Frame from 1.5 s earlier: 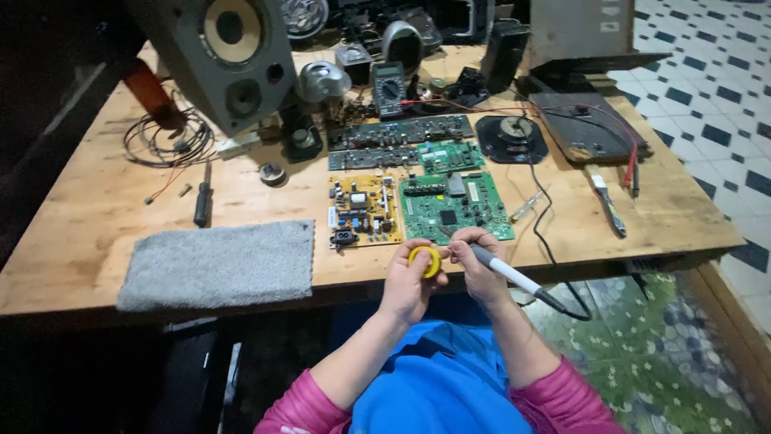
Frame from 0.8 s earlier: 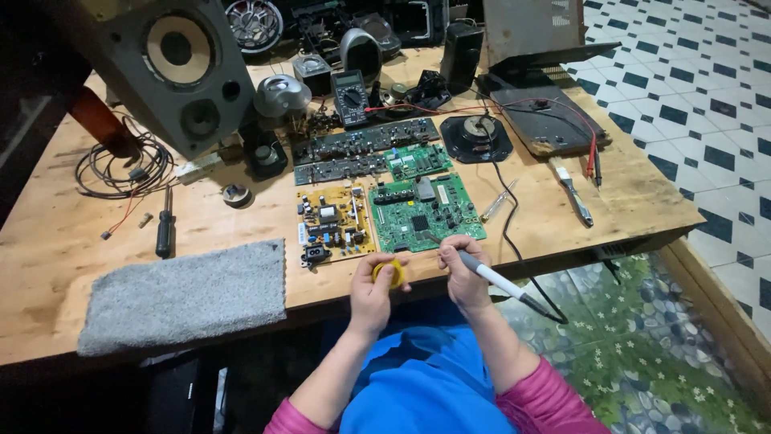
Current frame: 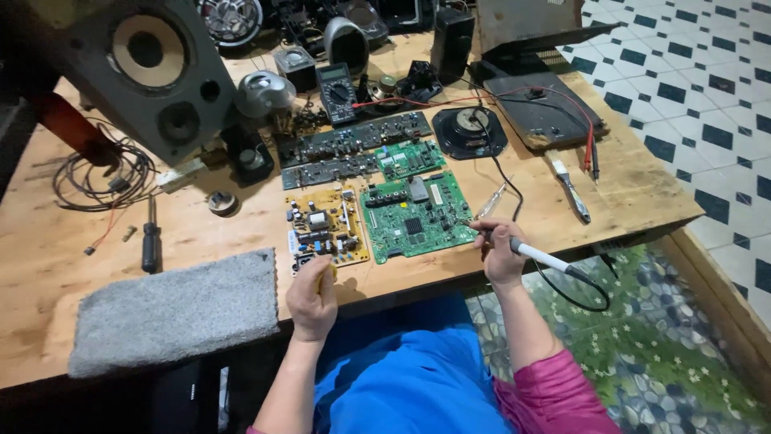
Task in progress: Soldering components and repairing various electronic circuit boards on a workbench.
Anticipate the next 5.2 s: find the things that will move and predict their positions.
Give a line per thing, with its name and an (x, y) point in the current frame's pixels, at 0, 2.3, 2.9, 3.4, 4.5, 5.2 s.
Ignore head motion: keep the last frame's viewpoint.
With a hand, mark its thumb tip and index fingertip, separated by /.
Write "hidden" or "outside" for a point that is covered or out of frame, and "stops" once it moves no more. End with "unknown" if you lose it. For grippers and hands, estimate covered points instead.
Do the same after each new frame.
yellow solder wire spool: (323, 280) hidden (250, 177) (246, 189) (254, 190) (254, 192)
gray and white soldering iron: (535, 254) (531, 250) (440, 150) (368, 159) (369, 165) (363, 162)
right hand: (505, 221)/(485, 222) (487, 222)/(484, 223) (387, 148)/(383, 160) (326, 174)/(333, 173) (325, 178)/(332, 180) (325, 181)/(330, 183)

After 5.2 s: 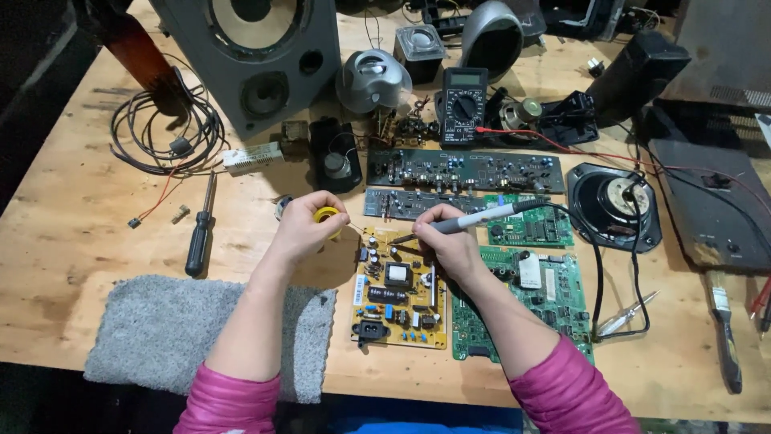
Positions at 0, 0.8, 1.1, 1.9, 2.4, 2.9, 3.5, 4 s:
gray and white soldering iron: (470, 219) (472, 219) (472, 219) (482, 222) (464, 236) (455, 240) (461, 239) (456, 256)
right hand: (414, 226)/(419, 230) (414, 225)/(421, 229) (413, 226)/(421, 230) (418, 222)/(425, 224) (400, 248)/(406, 235) (396, 252)/(402, 238) (400, 251)/(406, 241) (400, 257)/(400, 251)

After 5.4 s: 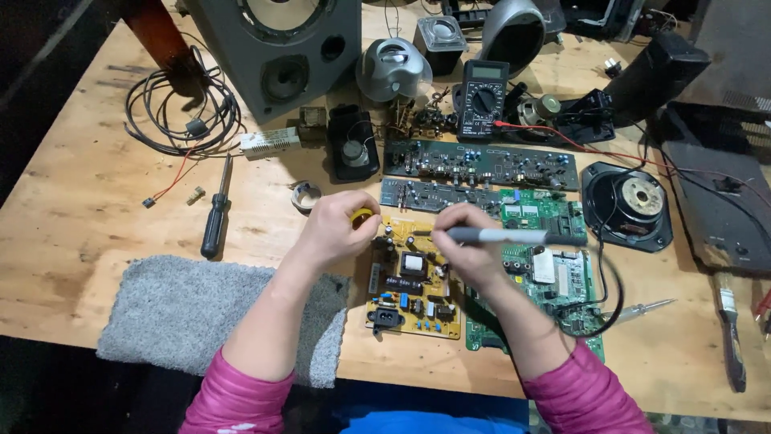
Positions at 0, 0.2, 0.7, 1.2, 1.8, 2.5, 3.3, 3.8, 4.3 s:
yellow solder wire spool: (361, 216) (361, 215) (355, 213) (353, 217) (348, 215) (368, 197) stops
gray and white soldering iron: (496, 235) (498, 210) (480, 211) (475, 207) (475, 209) (502, 209) stops
left hand: (377, 217)/(379, 215) (378, 217)/(378, 213) (374, 214)/(373, 211) (375, 215)/(375, 215) (371, 210)/(371, 209) (383, 200)/(387, 196) (384, 199)/(389, 197) stops
right hand: (433, 232)/(436, 234) (437, 221)/(444, 218) (427, 221)/(435, 214) (432, 219)/(438, 215) (430, 219)/(437, 217) (445, 212)/(452, 208) stops

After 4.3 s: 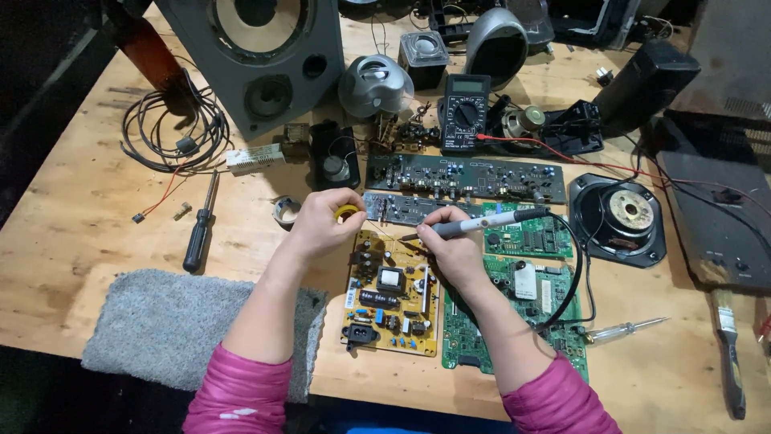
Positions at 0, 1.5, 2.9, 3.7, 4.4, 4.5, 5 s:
yellow solder wire spool: (346, 212) (348, 216) (363, 219) (363, 220) (362, 221) (362, 220) (372, 226)
gray and white soldering iron: (477, 223) (478, 222) (492, 216) (493, 215) (491, 212) (492, 212) (499, 212)
left hand: (360, 215)/(366, 212) (364, 220)/(369, 218) (379, 221)/(381, 217) (380, 221)/(381, 219) (379, 222)/(383, 219) (378, 222)/(382, 219) (388, 226)/(389, 225)
right hand: (420, 226)/(427, 222) (421, 228)/(429, 227) (436, 219)/(442, 218) (436, 219)/(442, 218) (436, 219)/(441, 219) (436, 219)/(441, 219) (446, 216)/(451, 218)

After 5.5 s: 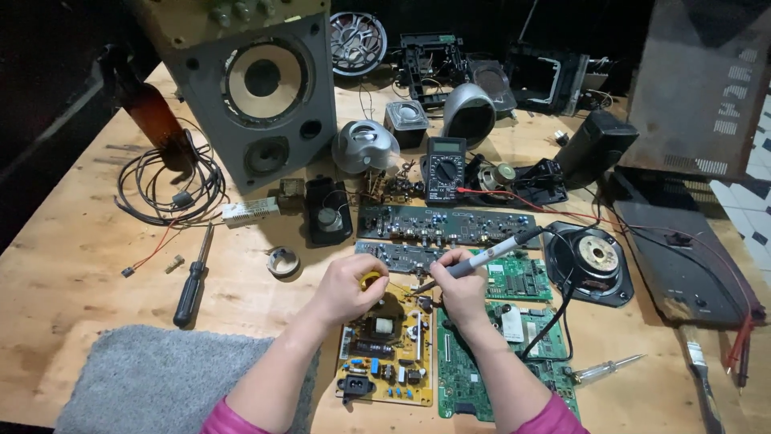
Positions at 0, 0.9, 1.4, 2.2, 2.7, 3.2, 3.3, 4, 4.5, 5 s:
gray and white soldering iron: (481, 258) (475, 260) (488, 262) (491, 269) (473, 272) (478, 278) (481, 277) (472, 282) (477, 286) (459, 289)
right hand: (434, 263)/(438, 265) (424, 267)/(430, 266) (438, 262)/(444, 262) (439, 262)/(445, 264) (421, 274)/(428, 277) (426, 273)/(430, 275) (431, 270)/(437, 273) (423, 276)/(429, 278) (425, 276)/(429, 280) (412, 284)/(416, 287)

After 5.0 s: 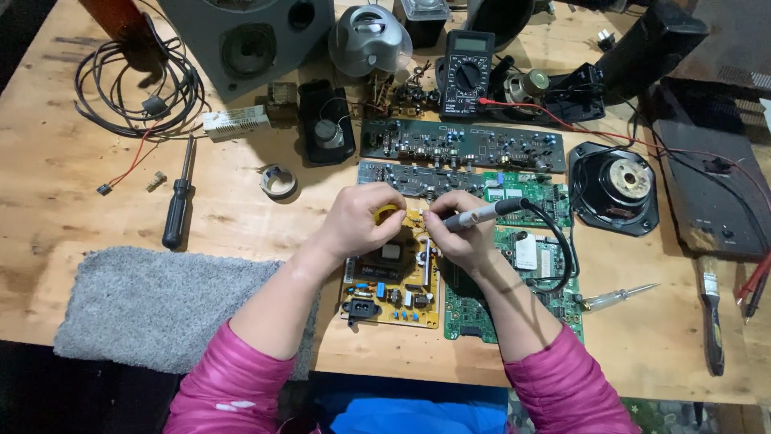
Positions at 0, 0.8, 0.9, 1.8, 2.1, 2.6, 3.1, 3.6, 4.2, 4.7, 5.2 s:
yellow solder wire spool: (385, 212) (386, 214) (387, 215) (371, 202) (370, 202) (372, 203) (367, 200) (369, 202) (372, 207) stops
gray and white soldering iron: (477, 216) (484, 207) (484, 207) (496, 187) (494, 188) (491, 190) (493, 192) (489, 193) (485, 202) stops
left hand: (405, 211)/(406, 209) (407, 214)/(408, 212) (407, 214)/(408, 213) (390, 206)/(390, 202) (389, 208)/(391, 204) (389, 206)/(392, 203) (385, 204)/(387, 202) (387, 206)/(389, 204) (389, 212)/(391, 210) stops
right hand: (424, 209)/(429, 213) (430, 206)/(436, 207) (427, 207)/(432, 210) (435, 195)/(441, 194) (430, 198)/(437, 196) (429, 199)/(434, 198) (431, 197)/(437, 198) (426, 200)/(433, 201) (421, 210)/(428, 210) stops

